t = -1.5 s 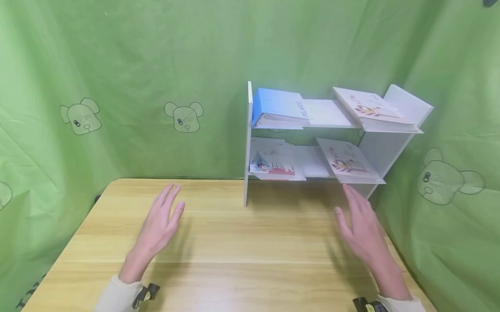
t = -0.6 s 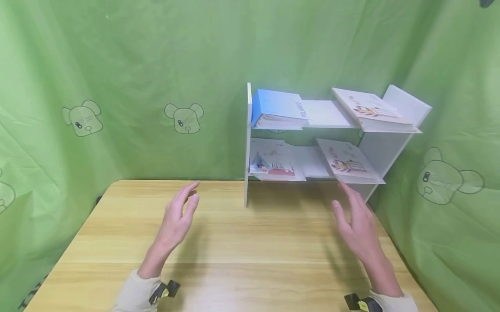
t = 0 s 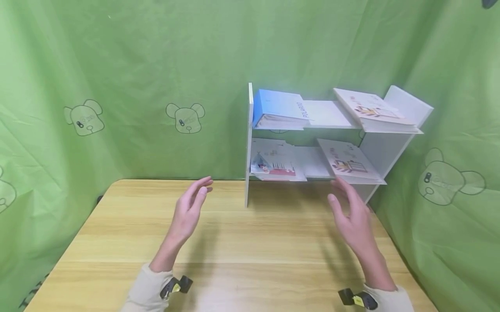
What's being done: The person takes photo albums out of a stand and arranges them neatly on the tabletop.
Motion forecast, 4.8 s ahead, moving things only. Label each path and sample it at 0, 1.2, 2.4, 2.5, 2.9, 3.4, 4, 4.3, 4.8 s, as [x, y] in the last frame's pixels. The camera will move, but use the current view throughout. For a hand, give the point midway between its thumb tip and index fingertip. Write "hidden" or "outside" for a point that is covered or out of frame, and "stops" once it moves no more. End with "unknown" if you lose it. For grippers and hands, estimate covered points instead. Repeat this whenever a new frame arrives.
left hand: [221, 182] [235, 172] [243, 161] [243, 161] [245, 158] [248, 154] [253, 145] [254, 142] [257, 137]
right hand: [343, 186] [339, 176] [332, 165] [331, 164] [330, 161] [328, 156] [328, 149] [327, 145] [326, 135]

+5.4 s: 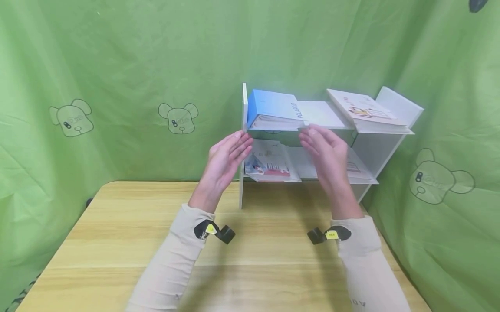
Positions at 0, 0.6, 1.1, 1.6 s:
left hand: [254, 133] [258, 129] [260, 127] [260, 125]
right hand: [319, 128] [317, 122] stops

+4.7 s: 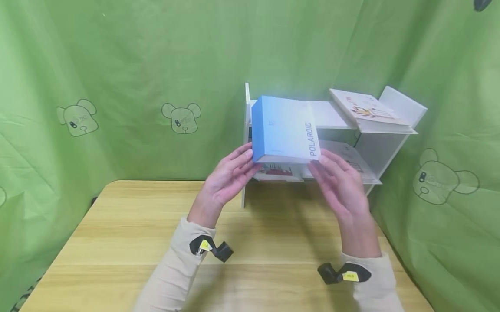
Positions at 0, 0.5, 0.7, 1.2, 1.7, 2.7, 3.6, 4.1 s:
blue and white Polaroid photo album: [284, 130] [284, 141] [283, 143] [281, 150] [276, 156] [275, 168] [269, 178] [265, 181]
left hand: [265, 148] [264, 157] [263, 160] [262, 167] [258, 172] [256, 182] [251, 191] [247, 195]
right hand: [330, 156] [327, 166] [325, 163] [320, 164] [315, 168] [313, 182] [307, 190] [302, 193]

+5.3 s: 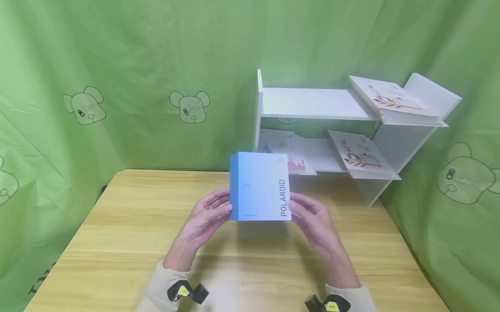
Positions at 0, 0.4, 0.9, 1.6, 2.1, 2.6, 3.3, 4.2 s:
blue and white Polaroid photo album: [259, 186] [256, 187] [250, 186] [238, 185] [230, 185] [226, 187] [215, 186] [202, 183]
left hand: [244, 199] [239, 200] [235, 198] [225, 198] [218, 197] [215, 199] [205, 197] [193, 193]
right hand: [298, 198] [293, 199] [288, 197] [276, 196] [268, 195] [262, 195] [251, 194] [236, 191]

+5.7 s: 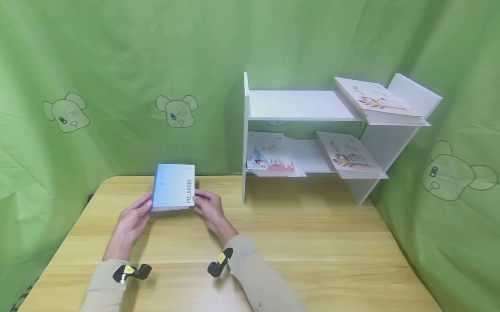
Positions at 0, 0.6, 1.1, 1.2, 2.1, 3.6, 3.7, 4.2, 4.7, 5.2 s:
blue and white Polaroid photo album: [173, 186] [171, 190] [171, 190] [171, 191] [171, 193] stops
right hand: [206, 194] [203, 195] [201, 197] [201, 198] [200, 199] [204, 198] [205, 197] [207, 198] [211, 198] [217, 197]

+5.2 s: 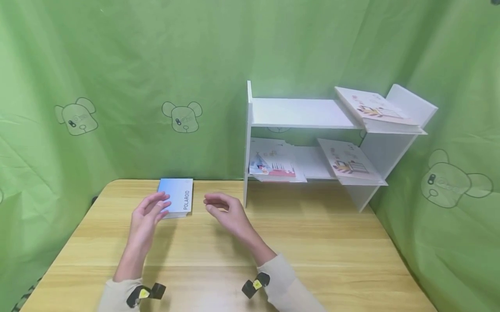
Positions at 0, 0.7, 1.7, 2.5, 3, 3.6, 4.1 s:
left hand: [178, 196] [190, 195] [214, 195] [233, 199] [244, 198] [260, 196] [268, 195]
right hand: [219, 200] [236, 198] [266, 195] [283, 196] [295, 197] [310, 196] [320, 195]

